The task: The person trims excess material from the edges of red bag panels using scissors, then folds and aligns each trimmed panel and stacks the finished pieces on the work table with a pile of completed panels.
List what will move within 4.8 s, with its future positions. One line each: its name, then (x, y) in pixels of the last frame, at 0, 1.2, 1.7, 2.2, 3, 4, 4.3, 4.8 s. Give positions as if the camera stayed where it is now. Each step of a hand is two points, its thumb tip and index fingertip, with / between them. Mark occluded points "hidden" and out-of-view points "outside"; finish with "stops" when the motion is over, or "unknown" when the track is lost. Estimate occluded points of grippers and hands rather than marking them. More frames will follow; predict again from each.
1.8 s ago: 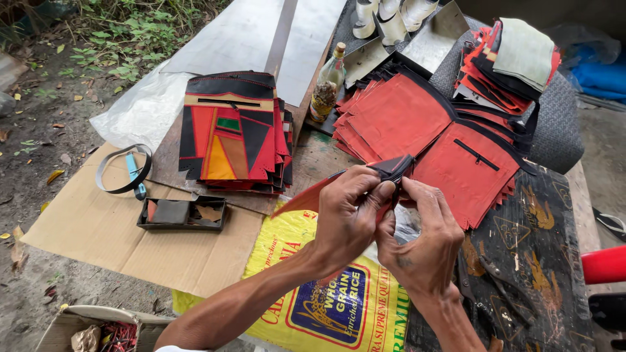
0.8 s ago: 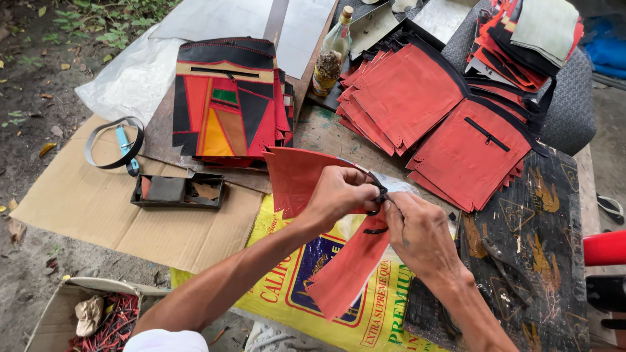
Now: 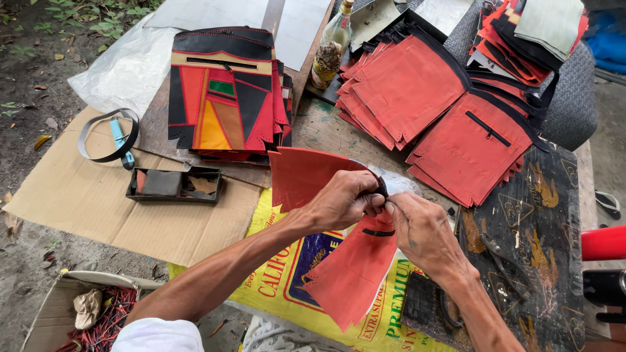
red and black patchwork bag panel: (352, 233) (358, 241) (334, 196) (337, 189) (359, 199) (369, 212) (370, 216) (365, 228)
left hand: (379, 197)/(379, 199) (393, 206)/(394, 204) (391, 184)/(390, 180) (390, 189)/(396, 178) (352, 187)/(352, 171) (355, 186)/(354, 179) (358, 189)/(354, 183) (357, 201)/(347, 192)
right hand: (390, 205)/(388, 205) (403, 192)/(405, 195) (409, 189)/(401, 177) (398, 192)/(400, 179) (407, 177)/(411, 169) (421, 191)/(421, 185) (423, 192)/(422, 189) (414, 205)/(411, 201)

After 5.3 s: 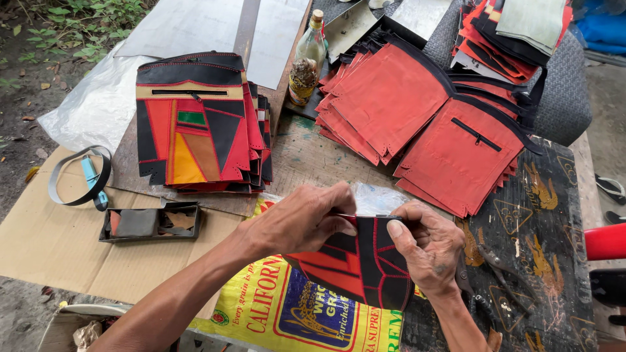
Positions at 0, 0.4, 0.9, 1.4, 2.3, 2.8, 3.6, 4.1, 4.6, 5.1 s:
red and black patchwork bag panel: (354, 262) (363, 189) (350, 223) (318, 230) (336, 293) (338, 296) (338, 290) (327, 234) (327, 188) (210, 125)
large black-handled scissors: (446, 310) (446, 310) (452, 303) (457, 298) (463, 282) (445, 276) (468, 277) (468, 266) hidden hidden
left hand: (349, 232)/(349, 208) (329, 164)/(326, 154) (327, 160)/(323, 167) (305, 170)/(302, 178) (366, 211)/(357, 221) (374, 218)/(365, 228) (372, 216)/(362, 226) (314, 180)/(306, 184) (325, 156)/(316, 160) (169, 105)/(151, 101)
right hand: (393, 223)/(392, 222) (406, 200)/(417, 175) (404, 208)/(402, 187) (461, 301)/(478, 295) (459, 299)/(479, 290) (449, 287)/(467, 286) (457, 275)/(477, 279) (465, 281)/(486, 273) (315, 251)/(355, 192) (235, 118)/(249, 89)

